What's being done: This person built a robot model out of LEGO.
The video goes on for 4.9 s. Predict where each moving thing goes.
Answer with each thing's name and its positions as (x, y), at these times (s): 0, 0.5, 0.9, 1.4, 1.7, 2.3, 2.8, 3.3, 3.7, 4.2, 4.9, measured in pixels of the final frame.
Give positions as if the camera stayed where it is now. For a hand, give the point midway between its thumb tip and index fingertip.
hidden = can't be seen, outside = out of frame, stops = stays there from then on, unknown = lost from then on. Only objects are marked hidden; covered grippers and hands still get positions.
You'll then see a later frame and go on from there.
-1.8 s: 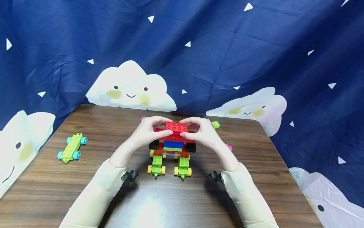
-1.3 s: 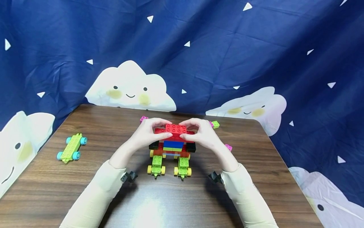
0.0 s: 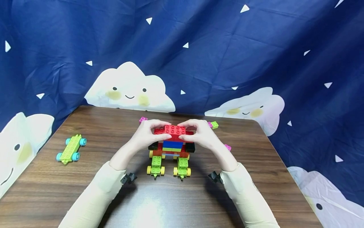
right hand: (183, 131) (183, 131) (183, 131) (183, 131) (183, 131) (183, 131) (183, 131) (183, 130) (182, 131) (183, 131) (199, 116)

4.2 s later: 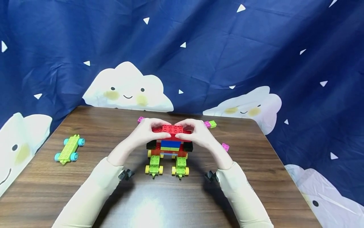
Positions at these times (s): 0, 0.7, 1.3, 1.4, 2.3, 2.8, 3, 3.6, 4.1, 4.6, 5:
right hand: (180, 130) (197, 115) (198, 114) (197, 115) (198, 117) (203, 116) (205, 117) (208, 120) (208, 124) stops

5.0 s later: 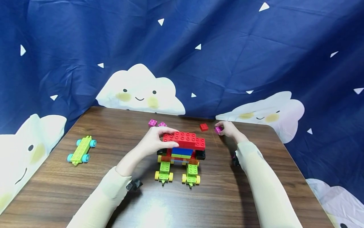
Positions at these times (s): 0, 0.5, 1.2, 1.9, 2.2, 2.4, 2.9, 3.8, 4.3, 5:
pink 2x2 brick: (218, 130) (219, 128) (219, 120) (219, 123) (218, 129) (216, 133) (211, 140) (208, 141) stops
left hand: (183, 138) (183, 137) (183, 137) (189, 136) (192, 136) stops
right hand: (222, 130) (222, 127) (221, 120) (222, 122) (219, 128) (217, 132) (212, 139) (209, 140) stops

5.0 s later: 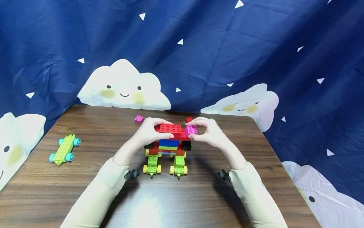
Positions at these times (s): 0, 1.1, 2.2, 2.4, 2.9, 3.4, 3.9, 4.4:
right hand: (192, 130) (191, 131) (204, 126) (210, 125) (225, 127) (229, 134) (229, 140) (226, 145)

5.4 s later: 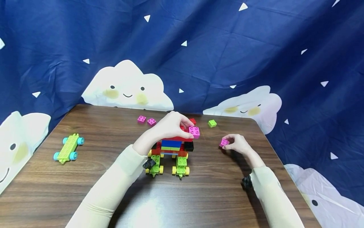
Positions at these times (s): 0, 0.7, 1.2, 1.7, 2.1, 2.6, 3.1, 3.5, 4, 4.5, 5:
pink 2x2 brick: (225, 144) (220, 126) (213, 121) (205, 127) (203, 127) stops
right hand: (227, 143) (222, 127) (217, 122) (208, 128) (205, 129) stops

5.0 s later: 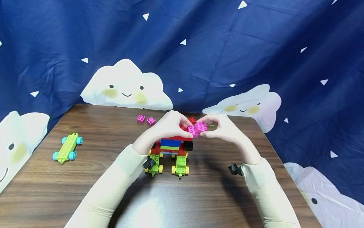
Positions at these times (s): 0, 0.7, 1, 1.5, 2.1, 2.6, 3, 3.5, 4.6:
left hand: (196, 131) (197, 131) (197, 131) (197, 131) (196, 131) (196, 131) (196, 131) (196, 131) (196, 120)

